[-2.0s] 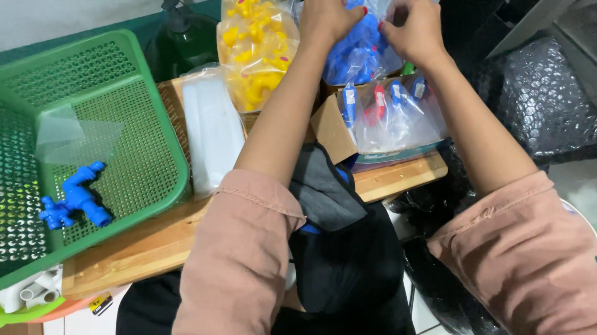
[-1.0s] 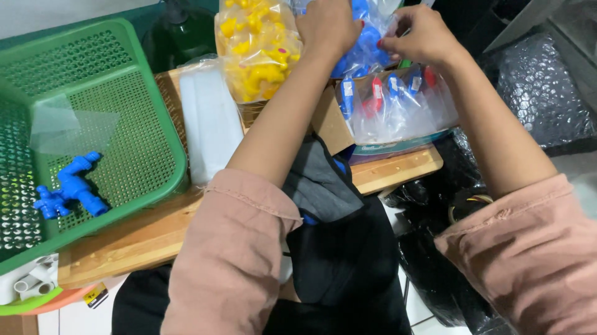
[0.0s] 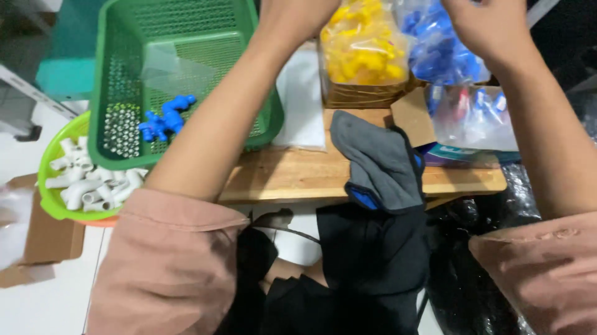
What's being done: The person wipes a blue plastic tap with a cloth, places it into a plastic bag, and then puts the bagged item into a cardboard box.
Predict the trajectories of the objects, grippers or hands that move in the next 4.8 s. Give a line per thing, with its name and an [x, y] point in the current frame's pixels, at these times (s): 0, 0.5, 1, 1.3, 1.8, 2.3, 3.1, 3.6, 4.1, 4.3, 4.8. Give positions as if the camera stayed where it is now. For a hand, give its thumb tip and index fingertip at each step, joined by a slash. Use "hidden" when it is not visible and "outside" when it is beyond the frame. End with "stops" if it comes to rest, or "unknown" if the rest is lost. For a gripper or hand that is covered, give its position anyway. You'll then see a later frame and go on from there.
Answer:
blue plastic tap: [171, 117] [227, 107] [259, 102] [249, 43] [338, 97] [349, 176] [344, 179] [341, 174] [340, 176] [335, 180] [335, 189]
grey cloth with black trim: [381, 163] [381, 163] [381, 163] [381, 163] [381, 163] [381, 163] [435, 231] [467, 224] [434, 156] [416, 150] [381, 185]

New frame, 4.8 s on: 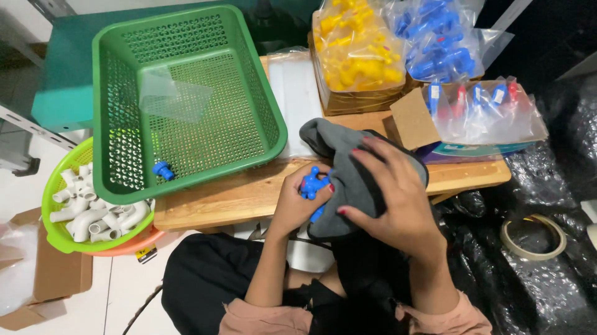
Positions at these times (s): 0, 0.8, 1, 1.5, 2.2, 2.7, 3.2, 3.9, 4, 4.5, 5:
blue plastic tap: [316, 186] [331, 185] [327, 175] [328, 179] [323, 179] [332, 183] [322, 181] [319, 181] [323, 179] [311, 175] [317, 178]
grey cloth with black trim: [359, 177] [362, 185] [366, 178] [354, 184] [348, 185] [358, 187] [344, 185] [344, 189] [352, 188] [340, 191] [345, 190]
left hand: [335, 188]/[329, 172] [340, 183]/[334, 172] [332, 175]/[326, 164] [334, 177]/[333, 170] [326, 169]/[326, 172] [342, 183]/[332, 174] [333, 175]/[322, 165] [335, 180]/[324, 161] [341, 185]/[329, 163] [323, 161]/[320, 158] [326, 166]/[322, 160]
right hand: [347, 201]/[353, 154] [389, 154]/[382, 154] [407, 148]/[398, 150] [360, 167]/[366, 149] [355, 169]/[361, 160] [367, 153]/[369, 164] [359, 155]/[359, 161] [355, 156]/[358, 163] [354, 148]/[354, 159] [346, 168]/[357, 174] [350, 165]/[356, 164]

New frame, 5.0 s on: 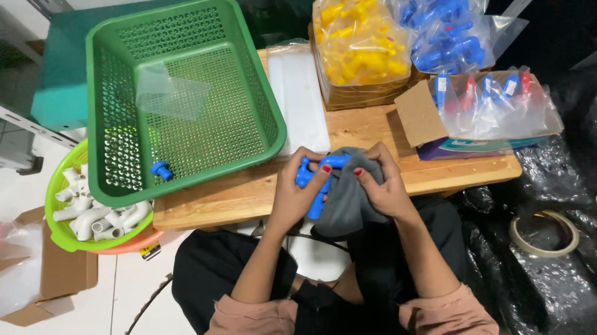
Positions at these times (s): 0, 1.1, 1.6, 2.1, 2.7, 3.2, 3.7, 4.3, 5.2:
blue plastic tap: [319, 180] [313, 183] [313, 182] [320, 183] [308, 177] [338, 187] [313, 179] [317, 174] [327, 161]
grey cloth with black trim: [349, 191] [341, 188] [344, 187] [346, 193] [355, 181] [362, 182] [356, 185] [355, 191] [350, 188]
left hand: [329, 168]/[324, 161] [318, 168]/[317, 163] [320, 169]/[316, 164] [333, 184]/[323, 167] [305, 165]/[308, 160] [330, 201]/[321, 182] [324, 194]/[299, 200] [328, 176]/[315, 163] [338, 164]/[331, 149]
right hand: [353, 165]/[360, 165] [344, 177]/[346, 161] [352, 175]/[347, 163] [362, 156]/[350, 165] [384, 158]/[373, 147] [390, 149]/[381, 141] [386, 158]/[378, 150] [389, 154]/[383, 183] [370, 153]/[366, 157]

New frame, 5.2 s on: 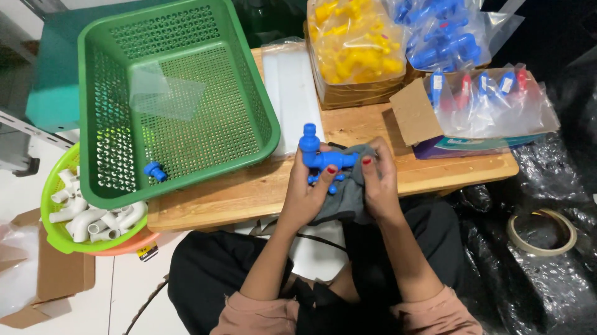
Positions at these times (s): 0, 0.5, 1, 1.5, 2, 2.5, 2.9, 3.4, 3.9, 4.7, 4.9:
blue plastic tap: [324, 161] [335, 172] [324, 169] [335, 179] [322, 177] [330, 172] [329, 184] [334, 189] [303, 195] [336, 246] [357, 279]
grey cloth with black trim: [347, 188] [352, 193] [343, 195] [361, 203] [343, 206] [358, 210] [361, 191] [371, 227] [371, 201] [370, 174] [367, 169]
left hand: [334, 164]/[328, 149] [347, 181]/[341, 162] [325, 168]/[328, 159] [347, 187]/[342, 168] [322, 176]/[328, 168] [340, 181]/[331, 160] [326, 177]/[333, 176] [347, 203]/[326, 177] [297, 206]/[293, 182] [341, 235]/[341, 195] [362, 267]/[383, 245]
right hand: [366, 153]/[363, 157] [375, 150]/[371, 164] [354, 191]/[360, 173] [371, 160]/[372, 172] [351, 198]/[352, 187] [373, 166]/[374, 181] [359, 204]/[358, 192] [368, 168]/[363, 184] [387, 190]/[396, 162] [404, 160]/[393, 144] [400, 153]/[388, 133]

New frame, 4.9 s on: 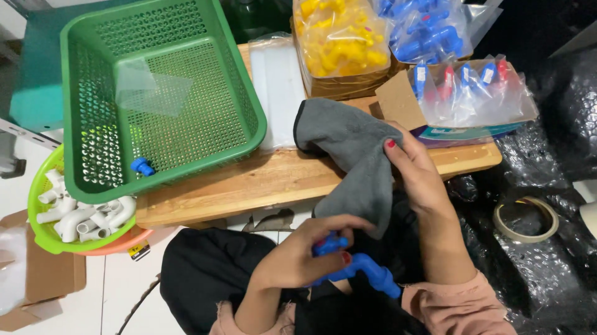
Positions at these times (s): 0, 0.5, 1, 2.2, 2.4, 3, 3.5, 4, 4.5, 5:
blue plastic tap: [347, 263] [319, 203] [328, 161] [312, 158] stops
grey cloth with black trim: [356, 158] [400, 164] [359, 165] [343, 177] [342, 180] [334, 179] [333, 179] [334, 180] stops
left hand: [352, 252]/[372, 229] [310, 223]/[305, 189] [323, 161]/[322, 126] [316, 160]/[323, 153] [316, 159]/[319, 155] stops
right hand: [388, 140]/[377, 122] [440, 159]/[446, 153] [362, 161]/[357, 136] [354, 159]/[357, 175] [340, 171]/[354, 177] [333, 154]/[331, 160] [340, 149]/[333, 162] [335, 159]/[327, 157] [338, 168]/[332, 155] [345, 167]/[333, 150]

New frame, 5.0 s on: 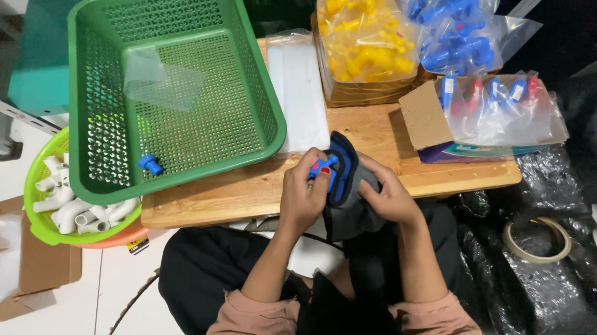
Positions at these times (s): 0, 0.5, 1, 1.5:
right hand: [359, 177]/[347, 159] [357, 175]/[345, 156] [356, 163]/[341, 159] [355, 163]/[342, 166]

